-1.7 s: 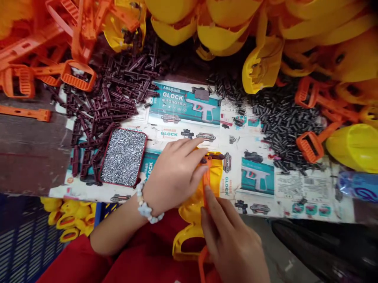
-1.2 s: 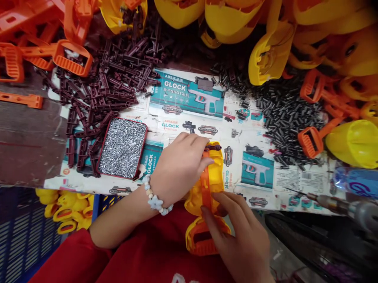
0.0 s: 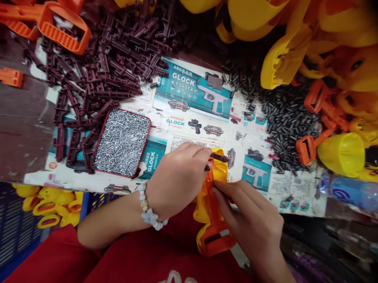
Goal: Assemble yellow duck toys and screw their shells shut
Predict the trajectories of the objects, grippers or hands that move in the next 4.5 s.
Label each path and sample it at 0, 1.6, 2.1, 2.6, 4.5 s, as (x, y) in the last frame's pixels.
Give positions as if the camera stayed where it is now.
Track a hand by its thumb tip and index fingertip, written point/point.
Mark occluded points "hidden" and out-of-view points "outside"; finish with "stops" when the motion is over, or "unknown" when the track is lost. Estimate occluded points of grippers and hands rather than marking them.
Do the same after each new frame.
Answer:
yellow duck shell half with screw holes: (208, 200) (268, 154) (239, 151) (200, 148) (220, 153)
orange trigger lever: (213, 208) (260, 170) (235, 167) (201, 164) (175, 167)
yellow duck shell cover half: hidden hidden hidden (311, 195) (237, 127)
left hand: (204, 162)/(210, 155) (205, 212)/(205, 149) unknown
right hand: (219, 188)/(215, 188) outside unknown

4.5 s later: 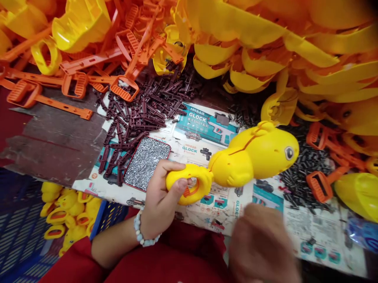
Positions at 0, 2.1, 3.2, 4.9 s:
yellow duck shell half with screw holes: (227, 179) (203, 203) (210, 193) (213, 196)
orange trigger lever: (192, 187) (261, 226) (260, 193) (260, 198)
yellow duck shell cover half: (239, 161) (183, 151) hidden hidden
left hand: (183, 179)/(182, 171) (167, 174)/(178, 147) (182, 181)/(194, 172) (195, 217)/(196, 160)

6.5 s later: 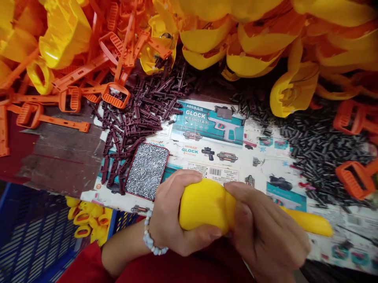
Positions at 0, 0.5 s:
yellow duck shell half with screw holes: (216, 216) (200, 149)
yellow duck shell cover half: (213, 191) (230, 161)
left hand: (225, 241)/(206, 182) (157, 161)/(182, 162)
right hand: (243, 202)/(229, 191) (216, 229)/(217, 219)

